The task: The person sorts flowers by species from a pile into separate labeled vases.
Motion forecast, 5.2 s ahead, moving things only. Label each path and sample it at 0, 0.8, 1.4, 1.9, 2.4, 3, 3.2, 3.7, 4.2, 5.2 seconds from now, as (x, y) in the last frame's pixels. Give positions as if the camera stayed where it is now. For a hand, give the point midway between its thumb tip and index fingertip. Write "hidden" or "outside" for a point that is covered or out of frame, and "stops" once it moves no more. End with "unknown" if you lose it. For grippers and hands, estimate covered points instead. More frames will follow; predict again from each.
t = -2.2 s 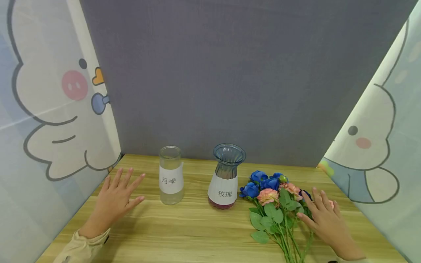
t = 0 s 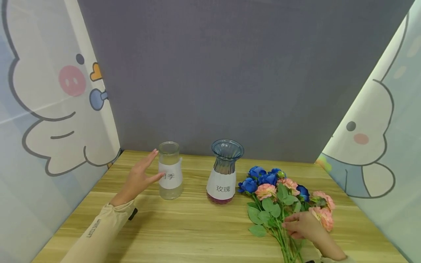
pink rose sprig with two blooms and a bud: (280, 192) (280, 192) (279, 193) (280, 189) (281, 183) (312, 175) (320, 177) (335, 176) (333, 173) (305, 160)
right hand: (286, 230) (287, 242) (287, 246) (288, 238) (283, 224) (287, 207) (289, 203) (295, 194) (290, 187) (260, 176)

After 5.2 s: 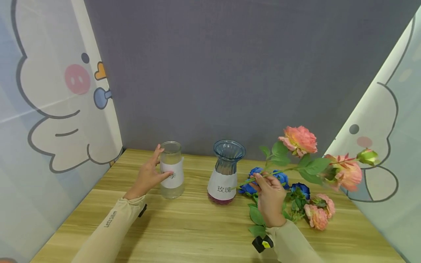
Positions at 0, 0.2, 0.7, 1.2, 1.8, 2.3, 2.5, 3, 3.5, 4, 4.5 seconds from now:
pink rose sprig with two blooms and a bud: (307, 162) (300, 156) (287, 150) (272, 140) (269, 131) (255, 120) (251, 116) (229, 107) (210, 102) (193, 97) (187, 97)
right hand: (260, 177) (255, 175) (240, 167) (226, 157) (219, 142) (210, 132) (206, 129) (196, 124) (185, 124) (176, 123) (173, 126)

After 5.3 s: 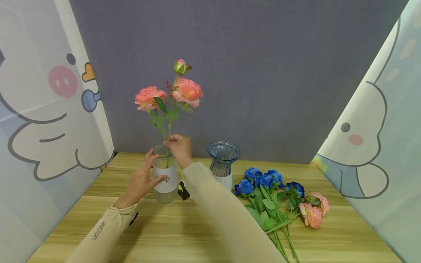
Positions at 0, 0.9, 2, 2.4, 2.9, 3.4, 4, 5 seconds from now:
pink rose sprig with two blooms and a bud: (168, 111) (167, 139) stops
right hand: (161, 142) (169, 154) (179, 167) (224, 167) (278, 177) (300, 203) (294, 226) (297, 217)

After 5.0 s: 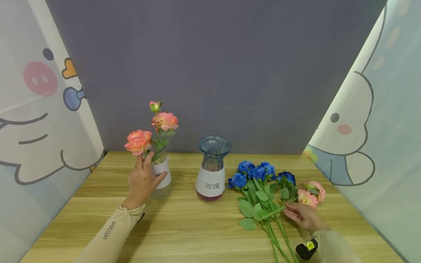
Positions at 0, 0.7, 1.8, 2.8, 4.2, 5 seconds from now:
pink rose sprig with two blooms and a bud: (301, 198) (318, 176) (310, 167) (269, 160) (230, 108) (214, 92)
right hand: (290, 208) (304, 185) (286, 166) (246, 162) (203, 117) (190, 108)

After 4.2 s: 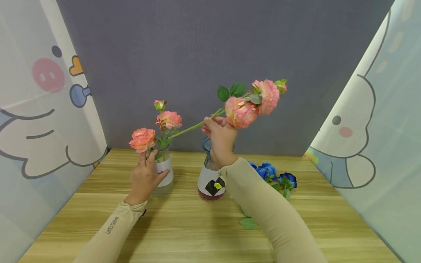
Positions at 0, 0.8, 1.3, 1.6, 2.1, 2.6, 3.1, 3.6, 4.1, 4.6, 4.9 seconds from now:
pink rose sprig with two blooms and a bud: (235, 108) (219, 92) (203, 96) (195, 102) (186, 111) (183, 109) (172, 112) (174, 118) (175, 120) (173, 124) (170, 129)
right hand: (207, 116) (194, 107) (182, 114) (175, 120) (167, 131) (166, 129) (160, 136) (159, 141) (160, 138) (161, 139) (160, 144)

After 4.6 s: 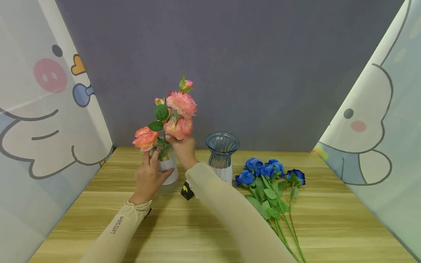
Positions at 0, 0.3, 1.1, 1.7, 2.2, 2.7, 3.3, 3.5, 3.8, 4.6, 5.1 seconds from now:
dark blue rose: (294, 190) (294, 190) (294, 190) (294, 190) (294, 190) (294, 190) (294, 190) (294, 190) (294, 191) (296, 184) (310, 166)
left hand: (163, 162) (163, 162) (169, 168) (196, 172) (205, 163) (213, 165) (215, 163) stops
right hand: (164, 137) (163, 143) (171, 167) (205, 195) (249, 201) (290, 189) (299, 206) (296, 211) (292, 212) (294, 204) (301, 180)

